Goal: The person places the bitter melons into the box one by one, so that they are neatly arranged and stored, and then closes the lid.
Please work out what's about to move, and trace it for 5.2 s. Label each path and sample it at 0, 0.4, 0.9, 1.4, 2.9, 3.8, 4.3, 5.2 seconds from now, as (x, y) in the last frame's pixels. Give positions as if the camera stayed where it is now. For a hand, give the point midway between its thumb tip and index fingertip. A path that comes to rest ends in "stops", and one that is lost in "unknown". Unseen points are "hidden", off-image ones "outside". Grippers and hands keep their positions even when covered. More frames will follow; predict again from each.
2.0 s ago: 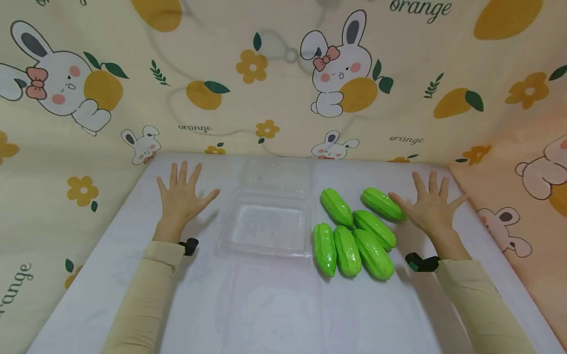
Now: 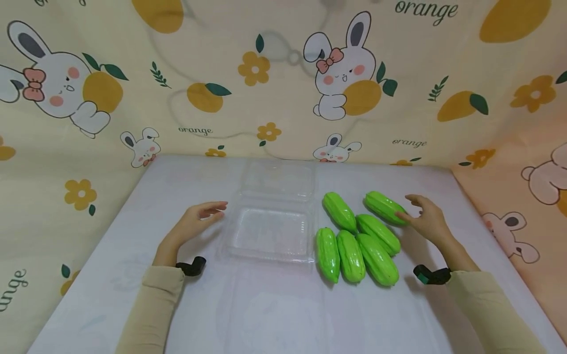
green bitter melon: (386, 207) (386, 207) (386, 207) (386, 206) (383, 207) (378, 205) (376, 205) (364, 208)
left hand: (230, 209) (234, 213) (236, 217) (237, 220) stops
right hand: (405, 204) (403, 207) (398, 207) (398, 208) (393, 208) (389, 206) (387, 206) (376, 208)

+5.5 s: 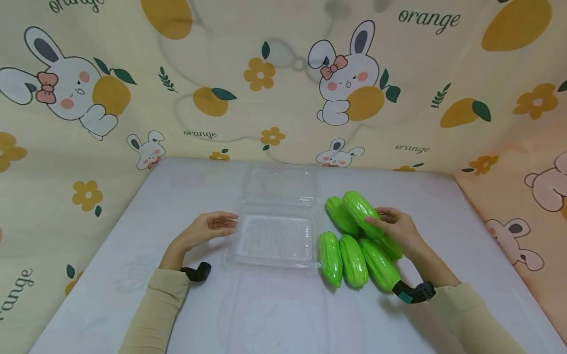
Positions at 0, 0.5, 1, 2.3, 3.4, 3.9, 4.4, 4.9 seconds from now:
green bitter melon: (363, 214) (357, 216) (352, 218) (334, 222) (317, 224) (307, 225) (295, 227) (286, 228)
right hand: (374, 213) (368, 215) (363, 218) (346, 221) (328, 225) (319, 225) (307, 227) (298, 229)

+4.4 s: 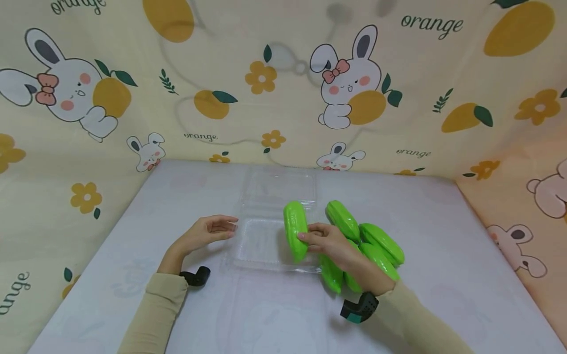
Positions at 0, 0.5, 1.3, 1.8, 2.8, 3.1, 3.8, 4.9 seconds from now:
green bitter melon: (296, 231) (287, 232) (276, 230) (271, 230) (261, 231) (260, 230) (254, 230) (248, 235)
right hand: (308, 231) (298, 233) (285, 232) (280, 232) (268, 234) (266, 233) (260, 233) (258, 238)

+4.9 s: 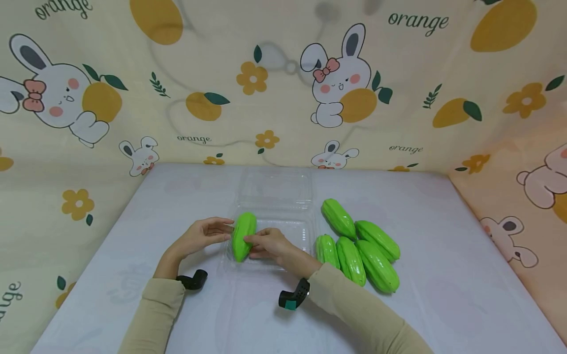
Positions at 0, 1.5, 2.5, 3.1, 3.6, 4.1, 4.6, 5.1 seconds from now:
right hand: (253, 239) (260, 241) (273, 244) (285, 244) (294, 245) (306, 247) (317, 243) (332, 239)

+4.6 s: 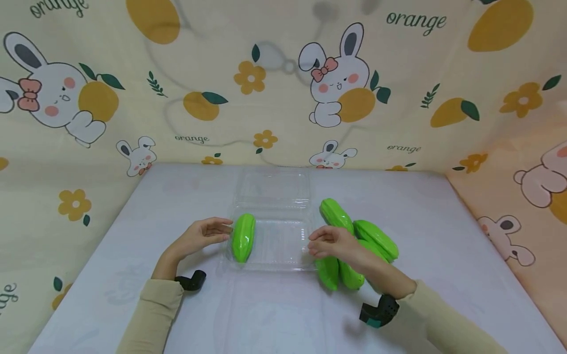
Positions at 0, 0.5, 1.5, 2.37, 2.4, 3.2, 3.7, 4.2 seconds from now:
right hand: (316, 242) (330, 238) (360, 224) (380, 218) (381, 218) (385, 228) (381, 233) (381, 235)

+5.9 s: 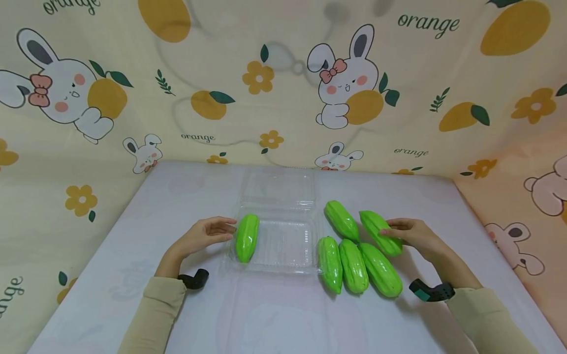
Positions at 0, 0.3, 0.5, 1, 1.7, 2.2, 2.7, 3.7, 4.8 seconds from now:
green bitter melon: (381, 233) (378, 232) (376, 231) (371, 231) (362, 232) (353, 233) (347, 235) (329, 233) (311, 232)
right hand: (387, 227) (384, 226) (383, 225) (377, 226) (369, 227) (360, 228) (354, 229) (339, 228) (321, 228)

